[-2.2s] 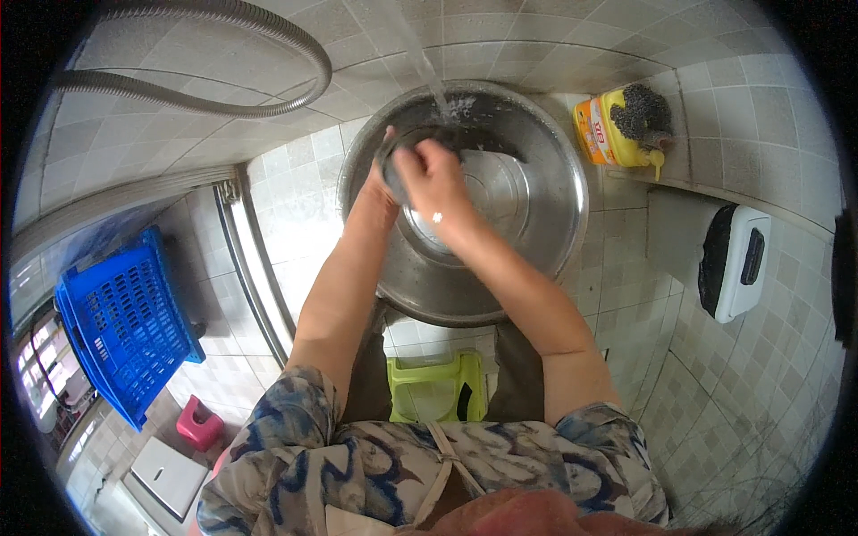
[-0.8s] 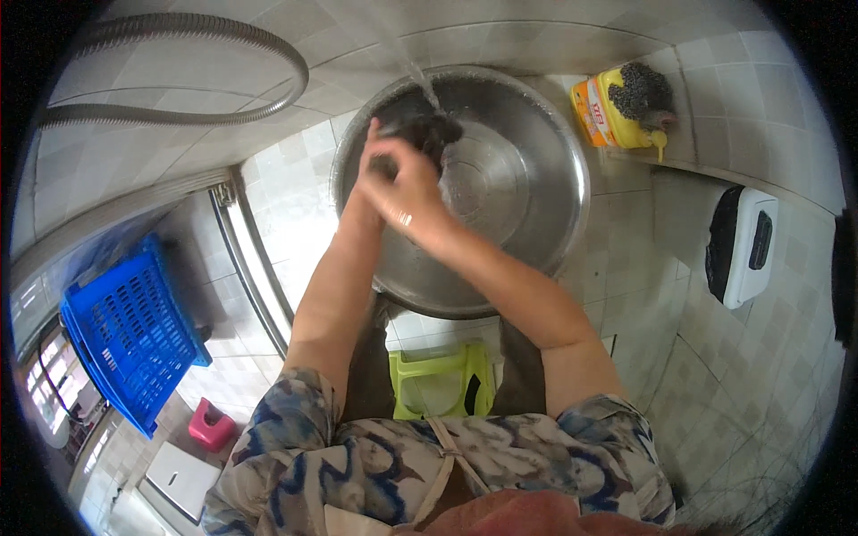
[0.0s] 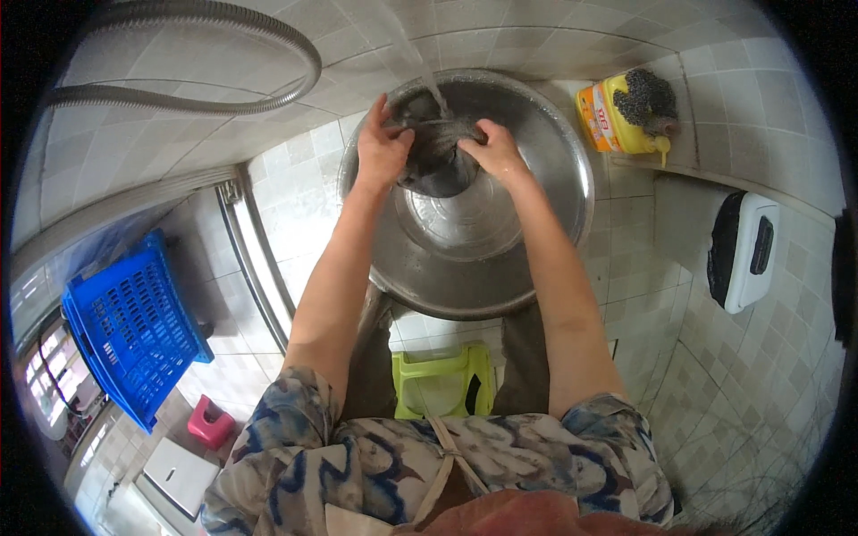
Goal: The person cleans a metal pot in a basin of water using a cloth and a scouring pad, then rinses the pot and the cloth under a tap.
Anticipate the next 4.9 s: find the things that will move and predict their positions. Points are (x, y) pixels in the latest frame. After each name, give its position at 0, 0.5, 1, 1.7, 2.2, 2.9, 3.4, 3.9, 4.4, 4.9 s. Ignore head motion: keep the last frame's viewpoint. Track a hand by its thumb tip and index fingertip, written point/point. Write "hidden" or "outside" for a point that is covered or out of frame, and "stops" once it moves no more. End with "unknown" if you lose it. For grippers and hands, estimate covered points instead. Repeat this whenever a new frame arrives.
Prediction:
dark grey cloth: (437, 154) (428, 138) (419, 139) (456, 125) (448, 158) (438, 172) (419, 197) (433, 168) (419, 171) (432, 182)
left hand: (415, 138)/(392, 103) (398, 143)/(419, 145) (387, 125)/(415, 122) (406, 123)/(417, 125) (429, 132)/(449, 135) (395, 159)/(392, 148) (397, 180)/(404, 196) (412, 155)/(419, 151) (387, 172)/(391, 183) (414, 169)/(429, 169)
right hand: (451, 145)/(457, 136) (389, 162)/(411, 167) (396, 149)/(411, 144) (454, 116)/(451, 113) (464, 115)/(474, 122) (484, 201)/(503, 199) (423, 191)/(427, 176) (458, 130)/(471, 131) (430, 195)/(438, 178) (438, 151)/(447, 151)

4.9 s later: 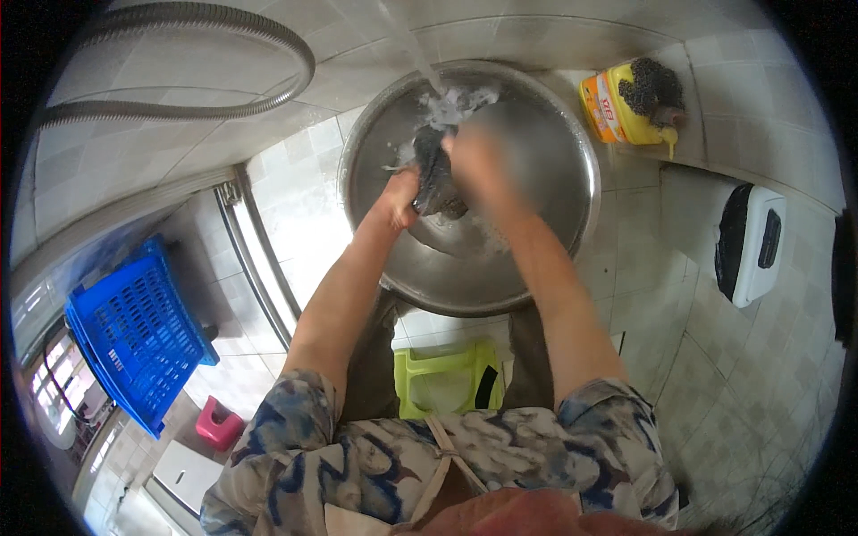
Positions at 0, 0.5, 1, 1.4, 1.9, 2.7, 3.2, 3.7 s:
dark grey cloth: (434, 172) (405, 154) (448, 162) (402, 165) (458, 164) (449, 167) (390, 169) (461, 161)
left hand: (415, 159)/(431, 158) (361, 159)/(393, 164) (413, 158)/(415, 156) (363, 162)/(403, 168) (414, 160)/(414, 155) (424, 152)/(437, 154) (352, 161)/(390, 157) (396, 157)/(385, 145)
right hand: (440, 139)/(450, 139) (376, 196)/(377, 182) (495, 143)/(504, 141) (372, 203)/(384, 195) (489, 144)/(499, 146) (474, 121)/(482, 124) (357, 219)/(370, 211) (500, 147)/(504, 155)

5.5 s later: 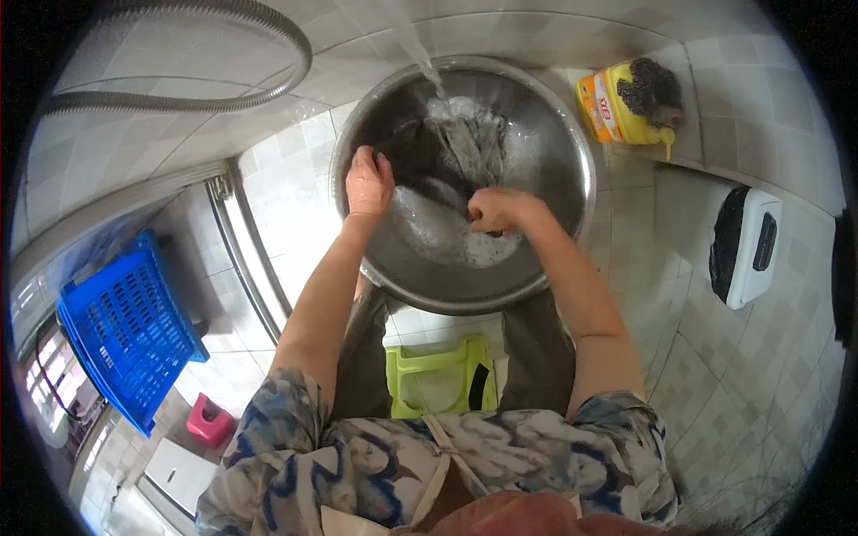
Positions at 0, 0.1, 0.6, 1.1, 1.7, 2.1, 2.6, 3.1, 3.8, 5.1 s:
dark grey cloth: (453, 155) (456, 169) (468, 171) (465, 173) (448, 172) (437, 165) (446, 178) (399, 168) (447, 143) (449, 162)
left hand: (395, 150)/(386, 145) (392, 163)/(383, 156) (415, 216)/(418, 199) (387, 158)/(413, 177) (424, 163)/(431, 165) (392, 152)/(418, 167) (430, 158)/(446, 161) (369, 155)/(406, 167) (400, 163)/(401, 148) (381, 148)/(403, 153)
right hand: (492, 216)/(499, 210) (492, 212)/(498, 207) (503, 168)/(512, 155) (416, 177)/(418, 166) (470, 136)/(481, 135) (422, 163)/(428, 154) (482, 144)/(490, 140) (371, 194)/(377, 199) (504, 133)/(518, 138) (519, 144)/(528, 148)

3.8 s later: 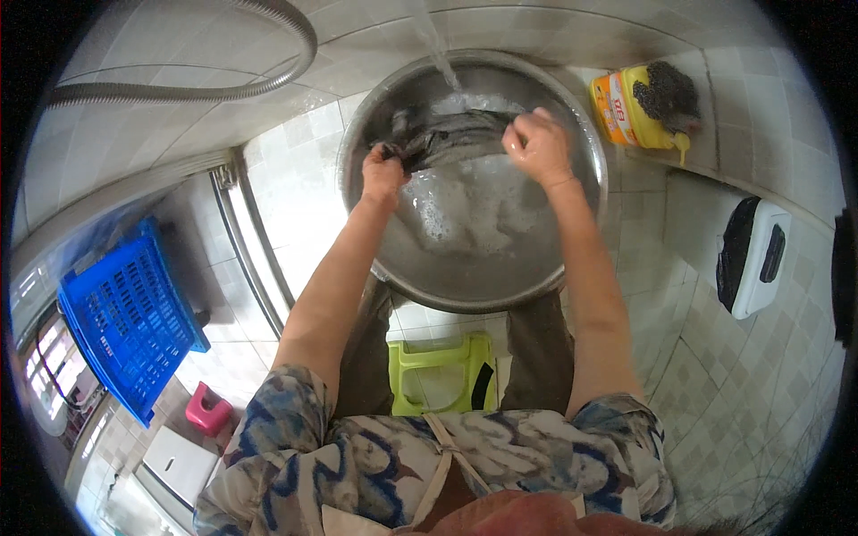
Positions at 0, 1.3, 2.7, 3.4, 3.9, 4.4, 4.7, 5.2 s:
dark grey cloth: (450, 139) (452, 158) (434, 167) (470, 156) (452, 161) (447, 159) (469, 157) (431, 189)
left hand: (402, 158)/(404, 143) (383, 143)/(406, 148) (395, 124)/(382, 114) (410, 207)/(417, 184) (414, 169)/(425, 174) (416, 148)/(428, 144) (417, 153)/(406, 166) (405, 157)/(425, 154)
right hand: (509, 130)/(523, 135) (523, 141)/(532, 145) (450, 171)/(460, 153) (519, 149)/(525, 144) (425, 182)/(421, 160) (462, 134)/(467, 132) (514, 154)/(522, 141) (399, 166)/(412, 158)

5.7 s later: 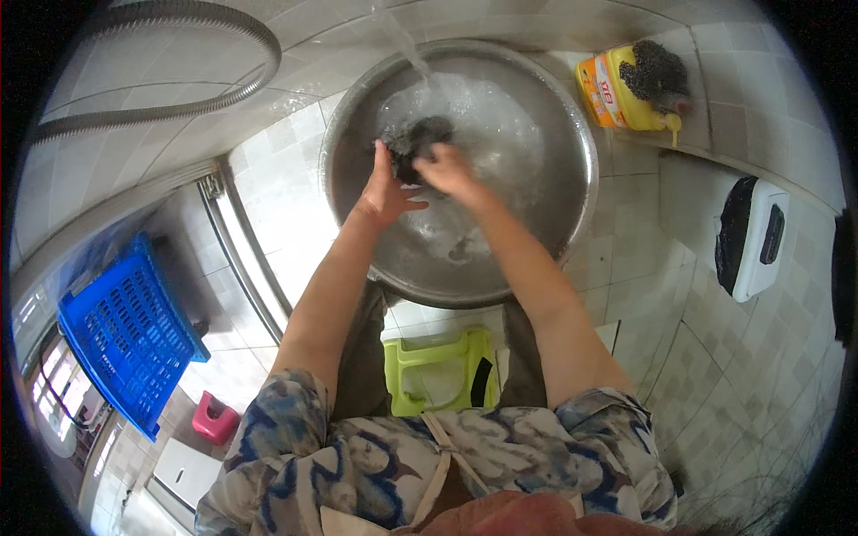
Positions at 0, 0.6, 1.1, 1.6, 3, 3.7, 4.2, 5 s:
dark grey cloth: (420, 150) (447, 150) (470, 143) (446, 217) (462, 238) (409, 170) (484, 150) (418, 164)
left hand: (386, 139)/(416, 152) (431, 145)/(437, 135) (319, 170)/(317, 159) (325, 177)/(339, 186) (345, 171)/(327, 165) (345, 167)/(328, 164) (395, 167)/(376, 144) (379, 165)/(382, 161)
right hand: (432, 158)/(448, 155) (464, 122)/(475, 118) (513, 202)/(511, 195) (398, 265)/(399, 254) (400, 266)/(400, 257) (426, 184)/(416, 159) (505, 129)/(522, 117) (461, 133)/(470, 135)

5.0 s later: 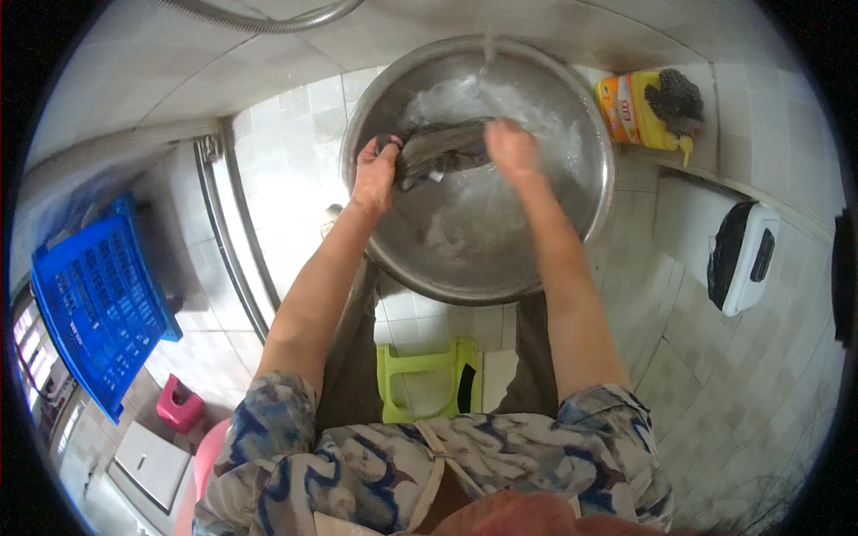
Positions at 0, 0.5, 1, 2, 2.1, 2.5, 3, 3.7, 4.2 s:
dark grey cloth: (442, 151) (400, 163) (455, 134) (468, 130) (474, 128) (453, 153) (478, 116) (471, 112) (470, 69)
left hand: (406, 144)/(408, 141) (372, 135)/(424, 141) (416, 135)/(420, 126) (423, 132)/(418, 111) (424, 148)/(406, 118) (424, 169)/(407, 137) (426, 171)/(411, 140) (392, 138)/(386, 114) unknown
right hand: (488, 129)/(494, 133) (389, 205)/(403, 194) (510, 119)/(516, 123) (523, 118)/(528, 116) (538, 135)/(540, 128) (478, 176)/(477, 160) (481, 157)/(480, 139) (496, 80)/(496, 74) (518, 47)/(509, 42)

